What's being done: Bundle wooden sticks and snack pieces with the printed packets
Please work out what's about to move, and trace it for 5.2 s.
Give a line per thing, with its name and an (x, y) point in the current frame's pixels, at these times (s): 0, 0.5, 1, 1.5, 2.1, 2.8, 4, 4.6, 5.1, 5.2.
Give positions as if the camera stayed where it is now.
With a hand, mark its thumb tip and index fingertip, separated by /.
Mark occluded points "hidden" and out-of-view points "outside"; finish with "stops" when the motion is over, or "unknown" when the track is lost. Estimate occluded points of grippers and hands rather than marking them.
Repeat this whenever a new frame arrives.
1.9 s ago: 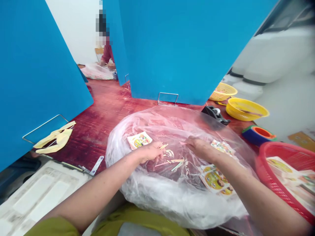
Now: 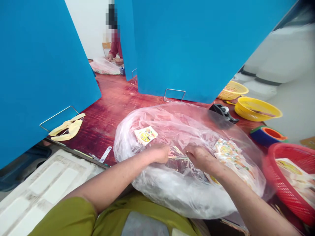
small bunch of wooden sticks: (175, 157) (172, 152) (167, 142) (158, 144) (161, 141) (188, 158) hidden hidden hidden hidden
single printed packet: (146, 134) (146, 134) (146, 134) (146, 134) (146, 134) (148, 134) (164, 155) (169, 159) (170, 157) (171, 158)
left hand: (169, 160)/(166, 157) (167, 155)/(165, 152) (167, 134)/(172, 139) (162, 144)/(163, 140) (168, 143)/(167, 146) (152, 138)/(148, 132) (165, 151)/(161, 151) (174, 156)/(168, 162) (169, 155)/(174, 149) (172, 159)/(176, 149)
right hand: (188, 153)/(186, 158) (185, 156)/(181, 157) (171, 141)/(169, 137) (180, 163)/(180, 168) (170, 168)/(169, 171) (182, 162)/(179, 168) (174, 155)/(170, 157) (197, 158)/(190, 154) unknown

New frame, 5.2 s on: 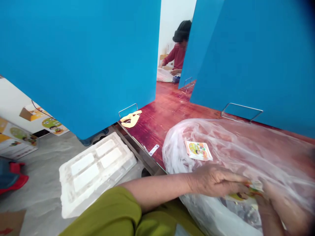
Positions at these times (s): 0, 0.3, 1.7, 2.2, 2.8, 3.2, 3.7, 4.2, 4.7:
single printed packet: (246, 191) (208, 147) (184, 141) (198, 142) (211, 168) (250, 189) (273, 220) outside hidden
large translucent plastic bag: (241, 178) (248, 184) (262, 189) stops
left hand: (244, 193)/(251, 183) (212, 156)/(214, 151) (188, 142)/(186, 142) (198, 146)/(197, 143) (211, 173)/(210, 168) (235, 193)/(230, 191) (242, 202)/(240, 202) (289, 217)/(284, 209) outside

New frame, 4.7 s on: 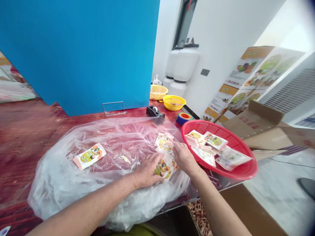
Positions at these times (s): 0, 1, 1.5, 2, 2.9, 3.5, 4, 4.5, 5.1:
thick bundle of printed packets: (166, 167) (161, 170) (157, 172) (208, 191) hidden hidden hidden hidden hidden
smaller bundle of printed packets: (165, 142) (165, 142) (165, 142) (165, 142) (165, 142) (169, 155) (169, 163) (162, 176) (158, 167)
left hand: (163, 181)/(165, 158) (165, 195)/(162, 160) (163, 187)/(161, 167) (200, 186)/(205, 174) (164, 155)/(164, 152) (178, 142)/(172, 141) (170, 167)/(173, 152) (163, 181)/(165, 162) (162, 183)/(158, 156)
right hand: (176, 150)/(171, 145) (177, 160)/(163, 157) (162, 184)/(161, 161) (237, 194)/(214, 173) unknown

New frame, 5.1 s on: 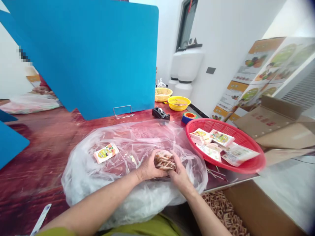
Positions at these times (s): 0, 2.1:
left hand: (168, 173)/(164, 150) (165, 167)/(167, 155)
right hand: (170, 168)/(172, 147) (172, 146)/(164, 148)

